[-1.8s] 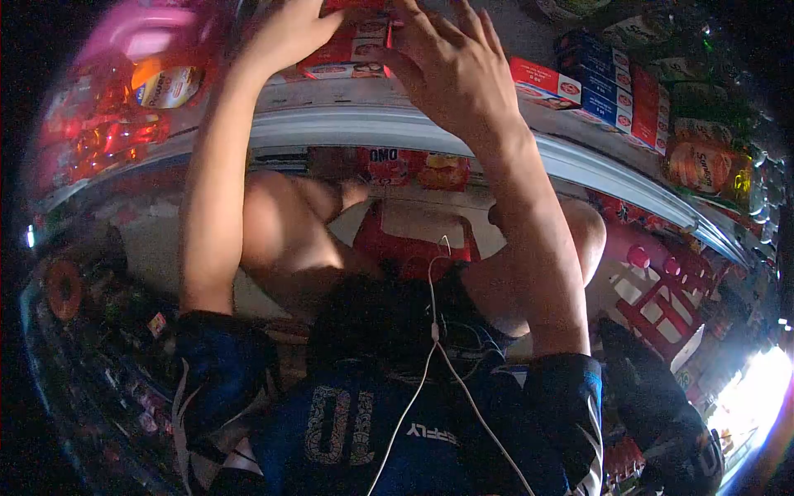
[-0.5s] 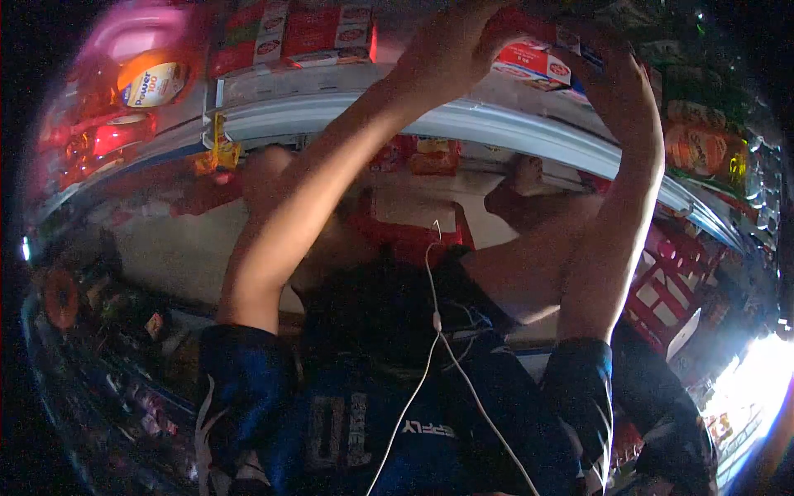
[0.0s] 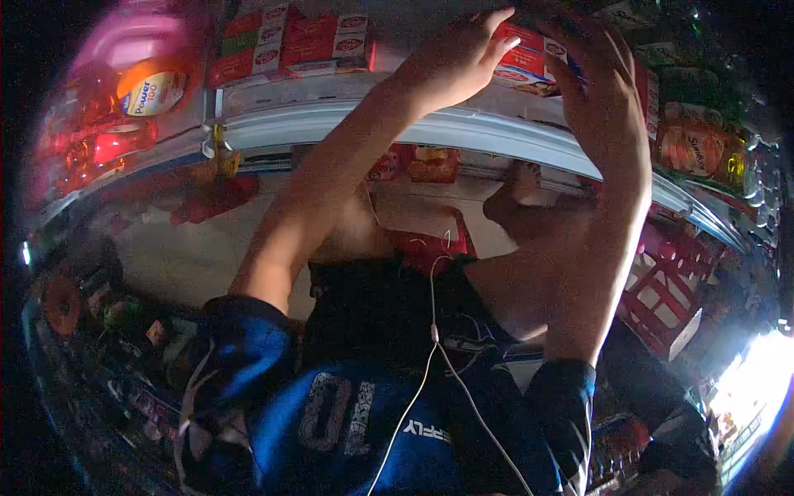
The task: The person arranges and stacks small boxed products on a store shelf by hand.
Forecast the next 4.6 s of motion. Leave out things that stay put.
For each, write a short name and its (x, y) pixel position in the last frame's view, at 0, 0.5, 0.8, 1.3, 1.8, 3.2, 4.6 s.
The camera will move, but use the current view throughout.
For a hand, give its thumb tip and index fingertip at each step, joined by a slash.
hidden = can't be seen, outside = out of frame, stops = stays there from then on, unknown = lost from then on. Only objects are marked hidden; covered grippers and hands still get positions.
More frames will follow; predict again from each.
red soap box: (328, 26) (328, 26) (325, 28) (322, 30) (327, 22) (524, 25) hidden
red soap box: (325, 51) (325, 51) (325, 51) (325, 51) (325, 51) (325, 51) outside
left hand: (511, 37)/(504, 13) (504, 36)/(501, 20) outside (306, 8)/(287, 5) (311, 8)/(294, 8) (505, 12)/outside (381, 33)/outside
right hand: (552, 56)/(545, 21) (588, 73)/(590, 51) (461, 54)/(462, 30) (362, 68)/(380, 15) (357, 67)/(369, 9) (562, 45)/(564, 25) (505, 16)/outside

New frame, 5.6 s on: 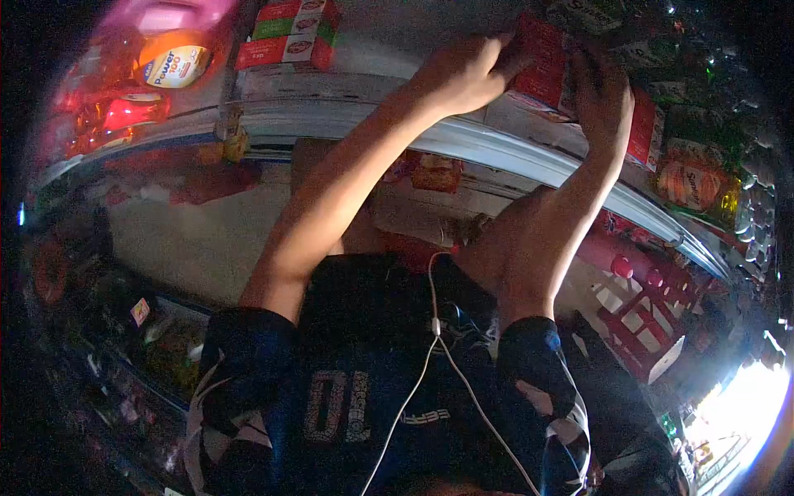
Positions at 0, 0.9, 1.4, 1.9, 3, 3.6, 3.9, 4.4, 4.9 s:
red soap box: (292, 10) (348, 10) (468, 59) (478, 69) (475, 75) stops
green soap box: (287, 27) (287, 27) (287, 27) (287, 27) (298, 26) (313, 21) (319, 10) (462, 30) (476, 51)
left hand: (521, 61)/(518, 41) outside (454, 66)/(463, 36) (438, 82)/(445, 44) (298, 22)/(268, 8) (294, 32)/(279, 5) (310, 14)/outside (443, 41)/(432, 8) (454, 40)/(437, 10)
right hand: (578, 55)/(582, 39) (387, 72)/(397, 7) (497, 85)/(500, 51) (496, 86)/(504, 60) (335, 116)/(334, 43) (309, 115)/(320, 24) (326, 93)/(345, 9) (509, 57)/(522, 29) (642, 90)/(652, 89)

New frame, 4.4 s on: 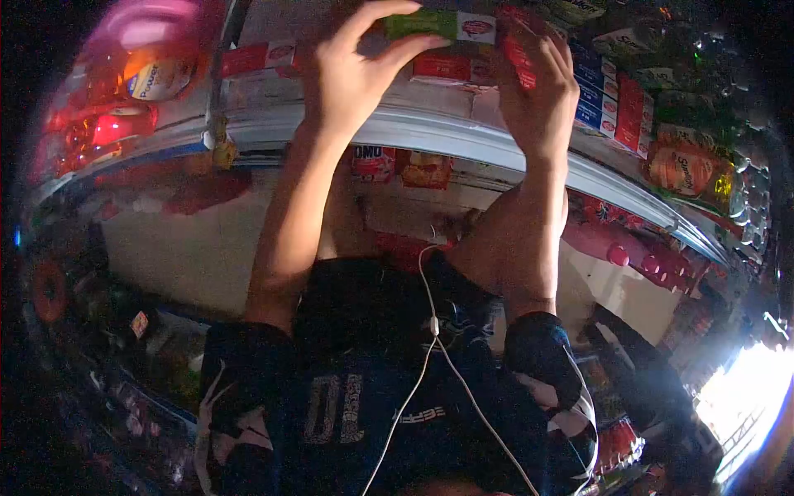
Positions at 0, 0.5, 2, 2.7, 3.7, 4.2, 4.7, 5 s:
green soap box: (440, 25) (457, 45) hidden (441, 39) stops
red soap box: (261, 58) (261, 58) (261, 58) (266, 55) (417, 7) (439, 17) (449, 17) (449, 17)
left hand: (423, 37)/(409, 5) (435, 36)/(417, 6) (528, 51)/(498, 10) (250, 77)/(245, 45) (368, 38)/outside (404, 31)/outside (412, 29)/outside (418, 28)/outside
right hand: (491, 49)/(503, 20) (629, 76)/(639, 75) (660, 111)/(654, 109) (325, 128)/(298, 96) (447, 47)/outside (580, 50)/(606, 40) (648, 103)/(659, 103) (654, 105)/(659, 106)

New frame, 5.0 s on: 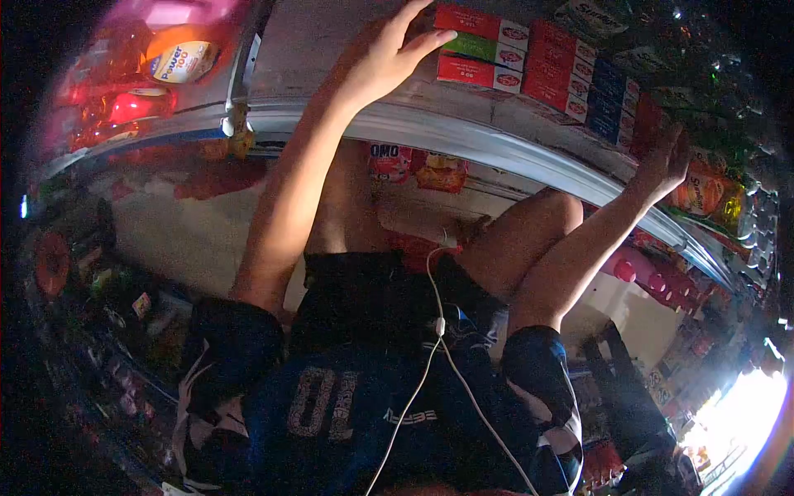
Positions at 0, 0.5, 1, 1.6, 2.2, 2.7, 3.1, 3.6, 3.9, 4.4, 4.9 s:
red soap box: (481, 26) (481, 26) (481, 26) (481, 26) (481, 26) (481, 26) (481, 26) (483, 21) (438, 19) (283, 23) (294, 36)
left hand: (450, 33)/outside (461, 85)/(436, 22) (447, 77)/(422, 27) (450, 88)/(445, 33) (441, 79)/(427, 33) (449, 82)/(439, 38) (457, 68)/(417, 32) (465, 74)/outside (380, 49)/(379, 16) (288, 35)/(289, 2) (278, 57)/(271, 19)
right hand: (671, 126)/(676, 127) (671, 126)/(675, 126) (669, 123)/(670, 120) (663, 121)/(673, 122) (680, 148)/(679, 139) (677, 146)/(677, 143) (672, 140)/(679, 139) (605, 88)/(621, 77) (461, 22)/outside (335, 32)/(327, 17) (337, 45)/(341, 17)

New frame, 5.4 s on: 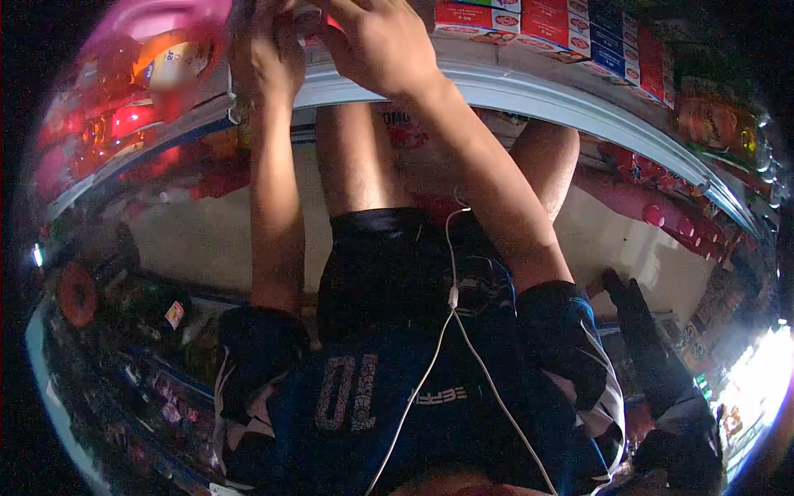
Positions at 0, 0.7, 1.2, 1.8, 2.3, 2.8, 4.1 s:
green soap box: outside outside outside outside outside (295, 2) (295, 2)
red soap box: (308, 22) (311, 24) (301, 25) (289, 27) stops
left hand: (274, 14)/outside (301, 8)/(293, 12) outside outside (259, 6)/outside (265, 31)/(254, 14) (263, 26)/(263, 5)
right hand: (327, 25)/outside (495, 3)/outside (493, 6)/outside outside outside outside (529, 13)/(544, 3)

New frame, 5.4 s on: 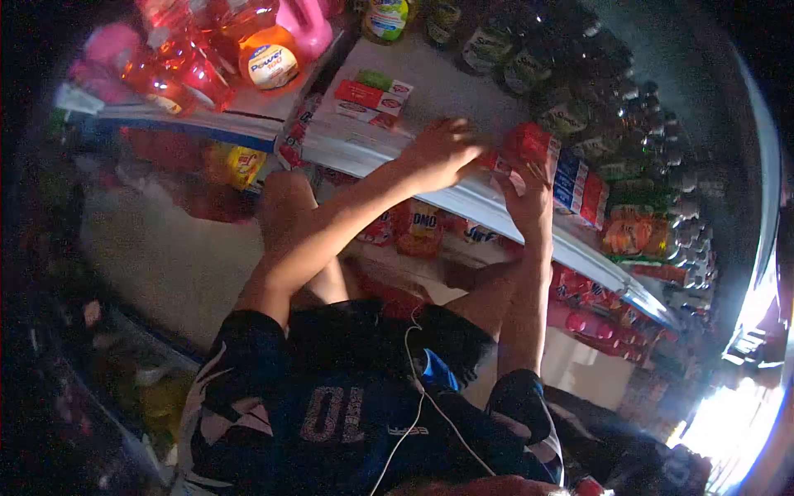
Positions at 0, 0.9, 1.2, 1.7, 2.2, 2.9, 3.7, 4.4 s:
red soap box: (537, 134) (537, 134) (537, 134) (541, 138) (495, 105) (453, 132) (435, 127) (427, 125)
red soap box: (494, 161) (393, 75) stops
left hand: (473, 162)/(484, 148) (378, 81)/(372, 64) (377, 78)/(374, 67) (536, 133)/(523, 104) (474, 109)/(478, 87) (388, 87)/(378, 57) (388, 100)/(379, 72) (383, 92)/(371, 65)
right hand: (500, 176)/(506, 157) (417, 88)/(415, 73) (484, 111)/(487, 91) (542, 150)/(552, 137) (508, 130)/(532, 101) (467, 147)/(477, 125) (451, 138)/(459, 117) (455, 156)/(459, 137)

